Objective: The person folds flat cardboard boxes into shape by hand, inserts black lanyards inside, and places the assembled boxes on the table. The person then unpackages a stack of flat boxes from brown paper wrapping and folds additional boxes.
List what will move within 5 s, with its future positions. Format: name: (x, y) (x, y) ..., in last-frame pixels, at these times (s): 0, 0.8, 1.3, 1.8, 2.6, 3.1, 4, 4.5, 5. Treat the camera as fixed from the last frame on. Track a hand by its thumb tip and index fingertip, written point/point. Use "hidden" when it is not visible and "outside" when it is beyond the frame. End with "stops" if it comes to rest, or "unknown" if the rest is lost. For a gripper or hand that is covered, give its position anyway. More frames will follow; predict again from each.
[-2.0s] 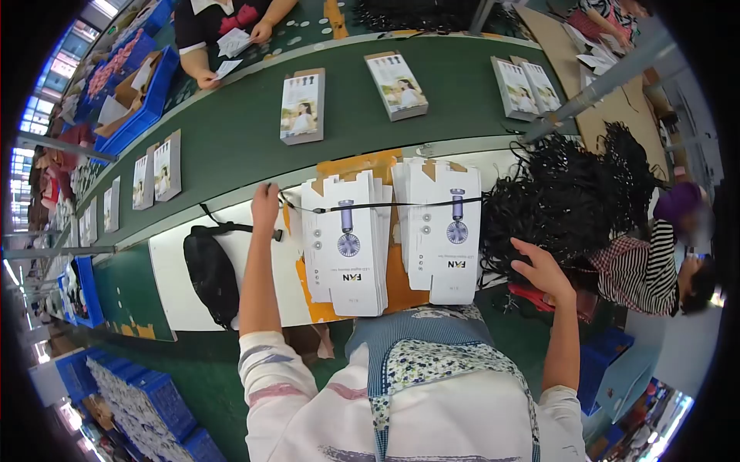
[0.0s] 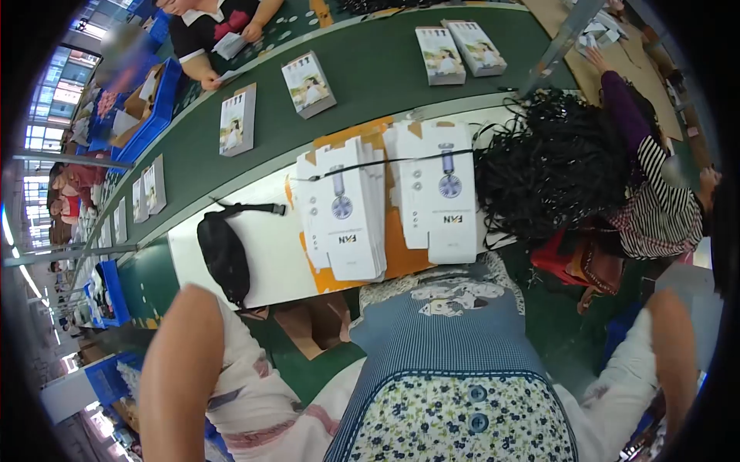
black waist bag: (223, 254) (225, 248) (290, 238) stops
black lanyard: (387, 161) (387, 161) (387, 161) (387, 161) (407, 153) hidden hidden hidden hidden
white fan box: (437, 191) (437, 191) (437, 191) (437, 191) (437, 191) (432, 174) (562, 203) (609, 187) (532, 171)
left hand: outside (247, 265)/(209, 262) (313, 272)/(270, 256) (354, 206)/(342, 191) (407, 191)/(394, 177) (414, 161)/(385, 145) (537, 203)/(517, 194) (574, 171)/(558, 144) (471, 184)/(457, 131)
right hand: outside (518, 223)/(503, 213) (496, 240)/(488, 232) (681, 378)/(674, 387) (457, 151)/(461, 150) (523, 170)/(529, 154) (571, 237)/(562, 221) (637, 216)/(574, 183) (563, 173)/(520, 112)

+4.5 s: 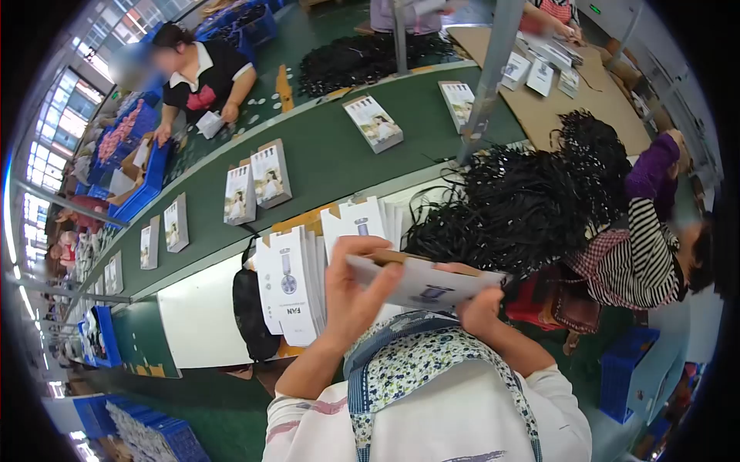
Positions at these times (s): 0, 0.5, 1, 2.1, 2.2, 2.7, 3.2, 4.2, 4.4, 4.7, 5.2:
white fan box: (423, 281) (360, 275) (362, 286) (362, 289) (362, 282) (355, 271) (359, 267) (341, 255) stops
black lanyard: hidden hidden hidden hidden hidden hidden hidden (418, 240) (393, 247) (365, 288) (358, 278)
left hand: (398, 269)/(382, 249) (337, 283)/(329, 242) (346, 277)/(340, 248) (372, 318)/(349, 267) (370, 300)/(334, 263) (327, 261)/(325, 258) (356, 307)/(349, 274) (392, 263)/(396, 264) (377, 238)/(381, 252) (356, 229)/(374, 240) (348, 249)/(356, 265)
right hand: (491, 295)/(433, 270) (391, 272)/(375, 218) (384, 270)/(373, 236) (398, 253)/(372, 260) (391, 245)/(370, 251) outside unknown

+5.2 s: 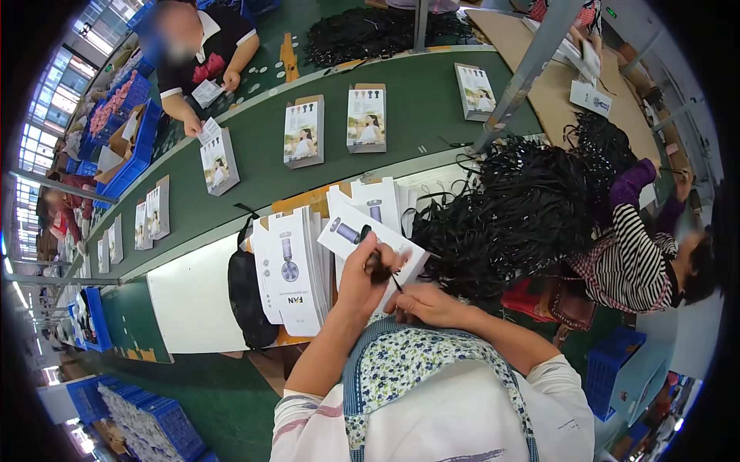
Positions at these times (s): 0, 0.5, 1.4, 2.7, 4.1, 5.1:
white fan box: (370, 246) (368, 248) (381, 241) (220, 167) stops
black lanyard: (378, 264) (339, 246) hidden hidden hidden hidden
white fan box: (368, 201) (368, 201) (368, 201) (357, 251) (373, 274) (390, 275)
left hand: (371, 232)/(380, 251) (322, 230)/(341, 262) (363, 274)/(332, 215) (346, 212)/(326, 203) (354, 231)/(349, 222) (368, 252)/(367, 213)
right hand: (398, 301)/(396, 306) (410, 270)/(392, 256) (425, 199)/(420, 188) (383, 252)/(388, 222) (418, 279)/(405, 238) (404, 244)/(390, 228)

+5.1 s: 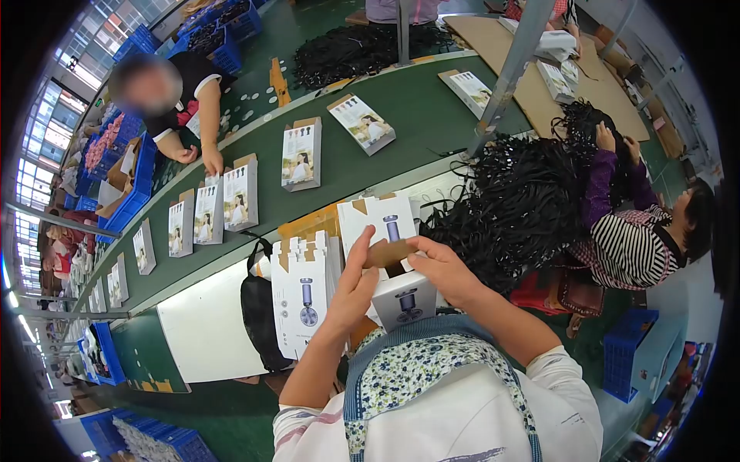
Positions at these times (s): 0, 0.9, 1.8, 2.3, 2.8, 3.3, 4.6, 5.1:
white fan box: (400, 283) (390, 284) (335, 231) (370, 246) (370, 246) (362, 261) (336, 239) (259, 174)
black lanyard: hidden hidden (461, 242) (425, 259) (369, 284) (341, 254) hidden hidden
left hand: (377, 264)/(371, 228) (396, 314)/(367, 259) (307, 229)/(307, 231) (435, 291)/(419, 228) (327, 224)/(351, 232) (328, 234)/(324, 262) (356, 291)/(326, 246) (253, 206)/(263, 207)
right hand: (409, 253)/(394, 240) (427, 251)/(397, 242) (461, 243)/(470, 234) (440, 278)/(438, 267) (387, 328)/(387, 321) (367, 230)/(367, 217) (389, 248)/(379, 239) (418, 239)/(413, 225)

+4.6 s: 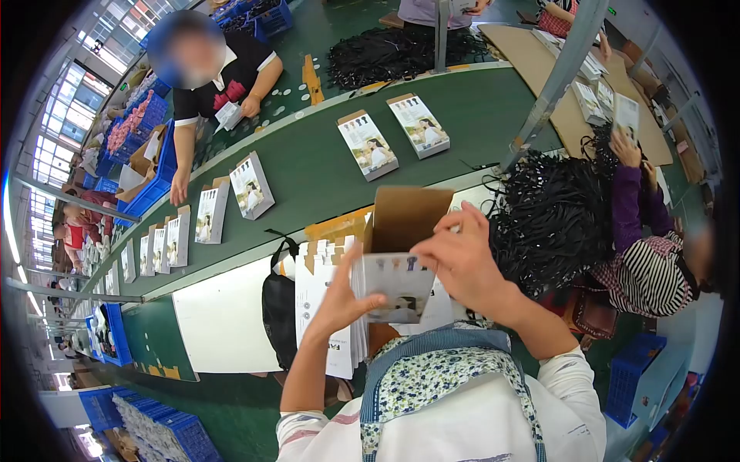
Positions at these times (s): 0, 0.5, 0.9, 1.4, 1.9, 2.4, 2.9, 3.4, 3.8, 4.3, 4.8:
white fan box: (402, 260) (297, 172) (224, 225) stops
white fan box: (437, 310) (437, 310) (437, 310) (411, 277) (441, 287) (462, 333) (446, 321) (456, 311) (449, 314) (465, 292) (496, 261)
left hand: (387, 298)/(360, 251) (285, 201)/(294, 203) (354, 233)/(339, 212) (382, 237)/(359, 231) (386, 232)/(371, 226) (410, 244)/(398, 234) (404, 270)/(395, 237) (412, 268)/(411, 240) (424, 295)/(422, 272) (434, 317)/(426, 257) (432, 300)/(387, 255)
right hand: (427, 261)/(420, 251) (450, 251)/(447, 237) (447, 275)/(448, 261) (427, 259)/(431, 247) (450, 242)/(449, 236) (473, 275)/(446, 243) (451, 255)/(450, 227) (448, 258)/(432, 246) (440, 280)/(427, 260) (468, 261)/(445, 256) (461, 229)/(448, 217)

